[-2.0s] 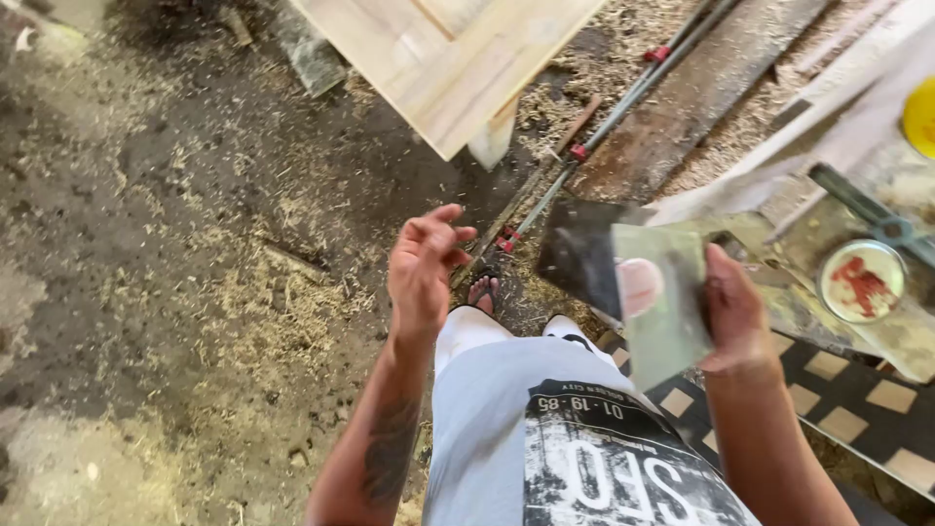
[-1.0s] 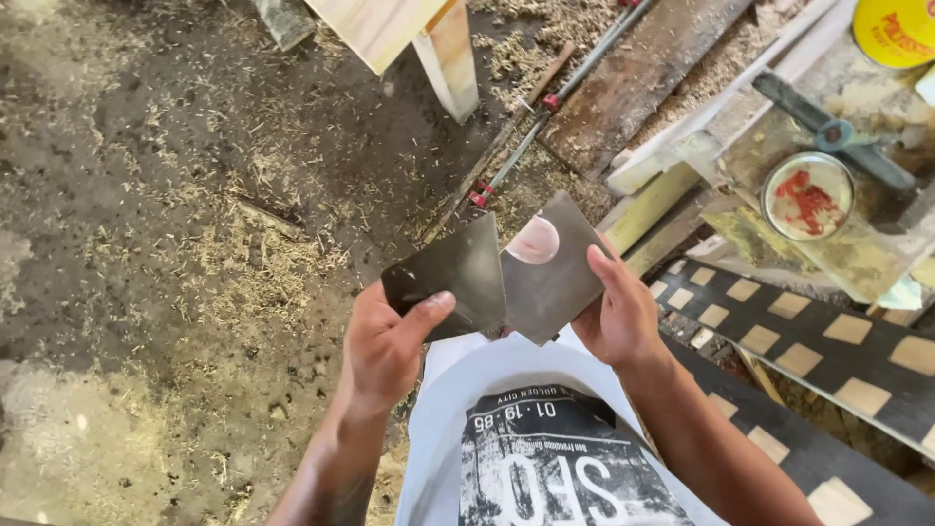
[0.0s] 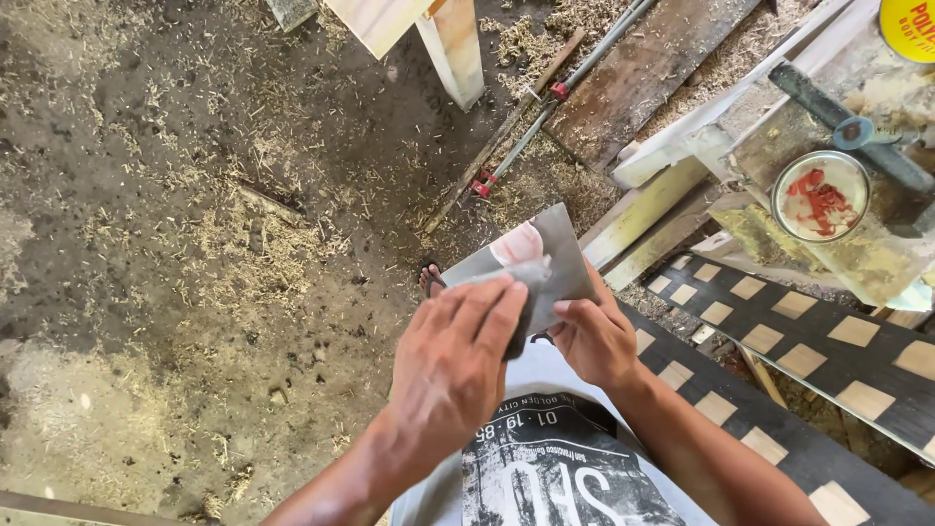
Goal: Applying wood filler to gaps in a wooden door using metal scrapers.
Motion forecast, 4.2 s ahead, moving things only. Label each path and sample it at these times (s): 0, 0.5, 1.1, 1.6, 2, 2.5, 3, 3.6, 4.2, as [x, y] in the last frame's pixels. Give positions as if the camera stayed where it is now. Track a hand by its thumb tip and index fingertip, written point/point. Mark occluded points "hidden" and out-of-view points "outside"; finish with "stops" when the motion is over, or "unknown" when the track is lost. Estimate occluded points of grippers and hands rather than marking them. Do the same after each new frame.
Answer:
small dark metal scraper: [504, 302] [520, 303] [517, 292] [517, 290] [525, 297] [514, 294] [528, 303] [524, 311] [507, 326]
large metal scraper with pink filler: [532, 269] [536, 273] [538, 278] [542, 279] [539, 278] [541, 286] [530, 266] [528, 265] [532, 274]
right hand: [563, 305]/[548, 247] [570, 311]/[554, 249] [570, 316]/[551, 257] [572, 320]/[551, 264] [571, 316]/[550, 259] [574, 319]/[552, 267] [570, 308]/[547, 249] [571, 298]/[554, 234] [581, 292]/[571, 247]

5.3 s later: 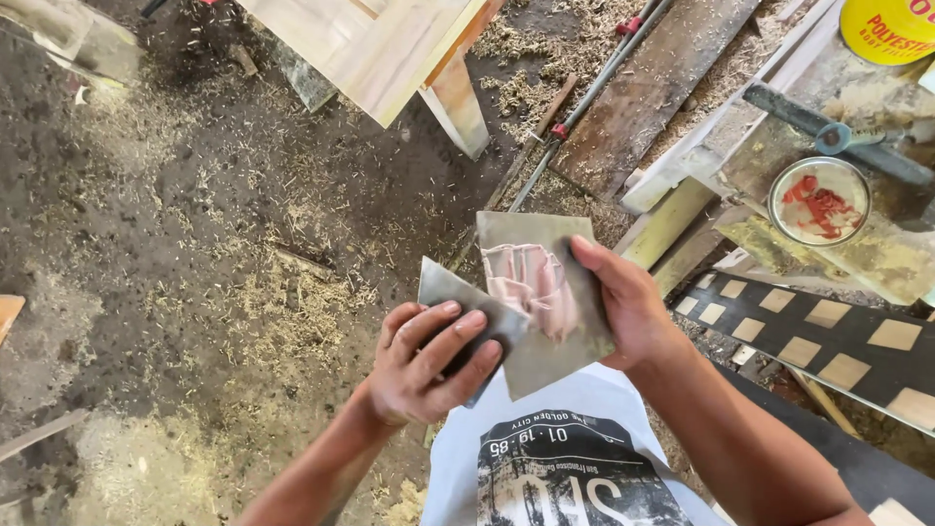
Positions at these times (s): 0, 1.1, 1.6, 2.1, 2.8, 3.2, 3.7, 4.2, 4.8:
small dark metal scraper: [467, 323] [458, 296] [476, 293] [449, 281] [562, 267] [509, 152] [430, 28] outside outside
large metal scraper with pink filler: [544, 298] [523, 309] [513, 270] [539, 253] [588, 255] [625, 129] [720, 14] outside outside
left hand: [490, 354]/[496, 351] [448, 296]/[448, 261] [464, 298]/[464, 260] [440, 284]/[445, 239] [564, 321]/[575, 298] [511, 188]/[517, 161] [413, 35]/[417, 13] outside outside
right hand: [582, 241]/[532, 252] [508, 246]/[511, 300] [506, 222]/[499, 250] [534, 199]/[533, 217] [601, 218]/[568, 232] [654, 88]/[611, 91] outside outside outside

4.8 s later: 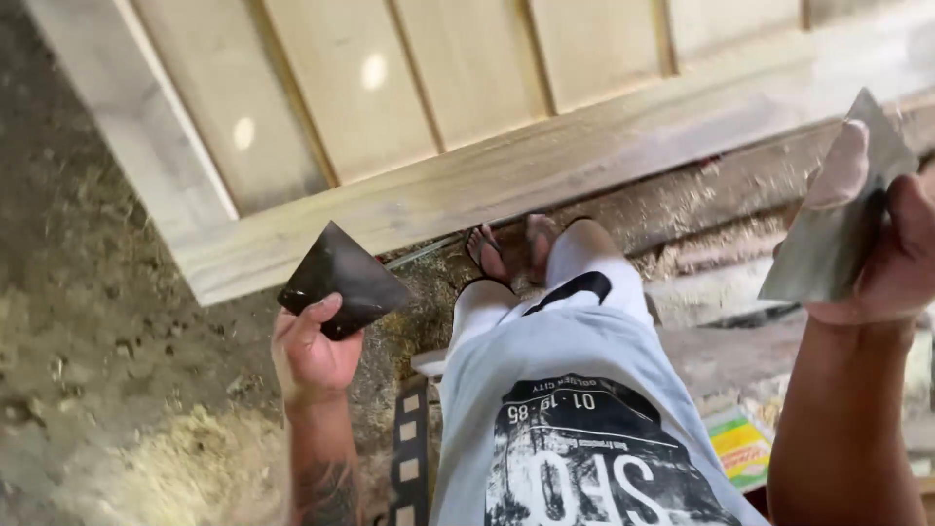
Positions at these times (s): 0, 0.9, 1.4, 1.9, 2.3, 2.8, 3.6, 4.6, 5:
small dark metal scraper: [343, 283] [864, 216] [518, 227] [468, 208] [505, 203] [481, 205] [776, 183] [534, 203] [546, 186]
large metal scraper with pink filler: [839, 205] [805, 147] [841, 70] [882, 68] [879, 67] [881, 69] [846, 105] [888, 99] [888, 110]
left hand: [330, 301]/[330, 249] [906, 266]/[903, 195] [524, 243]/[512, 216] [476, 224]/[457, 207] [524, 222]/[497, 198] [490, 220]/[469, 203] [774, 211]/[821, 162] [536, 219]/[526, 193] [553, 202]/[536, 181]
right hand: [911, 175]/[856, 134] [819, 77]/[787, 102] [857, 21]/[816, 53] [904, 18]/[865, 58] [897, 17]/[864, 54] [893, 19]/[863, 45] [845, 45]/[833, 65] [882, 50]/[859, 76] [883, 61]/[861, 83]

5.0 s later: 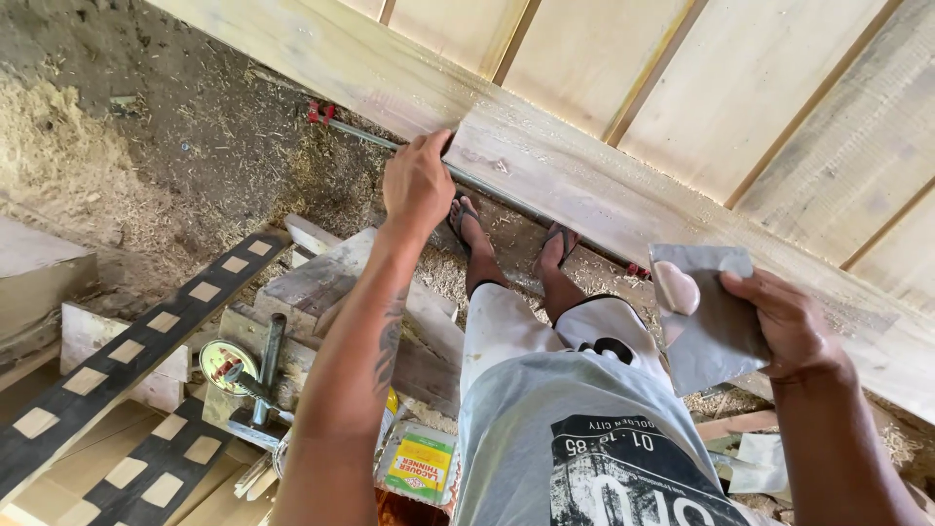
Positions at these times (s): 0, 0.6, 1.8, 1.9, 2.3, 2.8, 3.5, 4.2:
small dark metal scraper: [447, 142] [553, 204] [537, 256] [484, 208] [449, 146] [574, 224] [634, 332] [568, 227]
large metal scraper with pink filler: [709, 314] [707, 316] [711, 295] [755, 299] [759, 311] [753, 313] [701, 335] [749, 358]
left hand: [441, 160]/[443, 131] [551, 223]/[544, 184] [561, 320]/[559, 262] [492, 232]/[494, 203] [449, 175]/[444, 133] [588, 244]/[574, 208] [625, 368]/[659, 359] [559, 253]/[591, 236]
right hand: [737, 275]/[714, 280] [733, 276]/[703, 281] [734, 263]/[685, 248] [788, 272]/[734, 247] [800, 288]/[783, 303] [795, 293]/[774, 306] [744, 306]/[733, 316] [797, 338]/[775, 330]

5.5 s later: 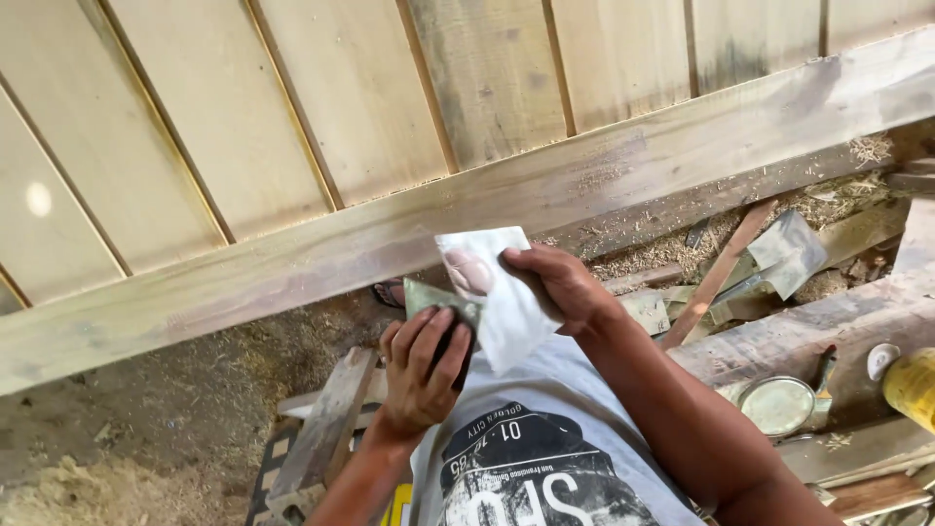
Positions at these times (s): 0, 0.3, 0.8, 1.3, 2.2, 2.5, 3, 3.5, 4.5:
small dark metal scraper: [441, 321] [381, 272] [391, 264] [338, 402] [280, 418] [336, 367] [370, 166] [379, 158] [334, 176]
large metal scraper with pink filler: [500, 292] [586, 259] [583, 329] [428, 325] [438, 368] [464, 348] [539, 384] [489, 424] [469, 417]
left hand: [461, 343]/[465, 325] [383, 295]/[401, 269] [389, 326]/[414, 268] [340, 438]/[350, 427] [268, 477]/[312, 444] [328, 420]/[367, 390] [358, 181]/[389, 173] [365, 170]/[391, 169] [320, 193]/[352, 190]
right hand: [512, 251]/[488, 259] [603, 227]/[559, 220] [600, 302]/[563, 285] [446, 314]/[419, 307] [464, 332]/[460, 336] [493, 311]/[482, 312] [569, 372]/[547, 362] [518, 420]/[502, 398] [499, 409]/[485, 393]

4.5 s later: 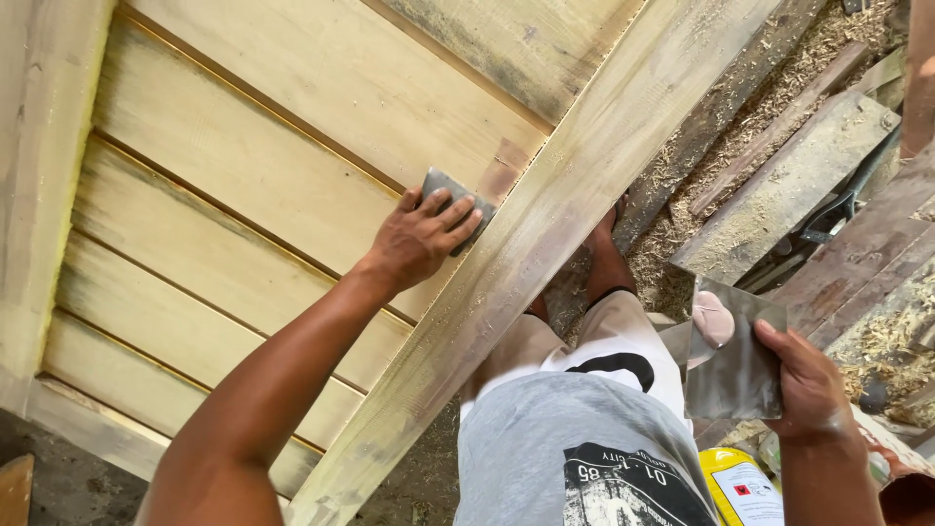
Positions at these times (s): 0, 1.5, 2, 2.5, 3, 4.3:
small dark metal scraper: [454, 209] [531, 289] [575, 303] [517, 144] outside outside
large metal scraper with pink filler: [735, 349] [668, 305] [666, 303] [774, 243] [875, 189] [839, 151]
left hand: [453, 231]/[475, 210] [539, 331]/[552, 295] [568, 373]/[611, 328] [491, 173]/[525, 135] outside outside
right hand: [767, 322]/[735, 314] [700, 249]/[644, 239] [698, 262]/[661, 253] [806, 203]/[752, 202] [909, 150]/[875, 153] [859, 119]/[827, 135]

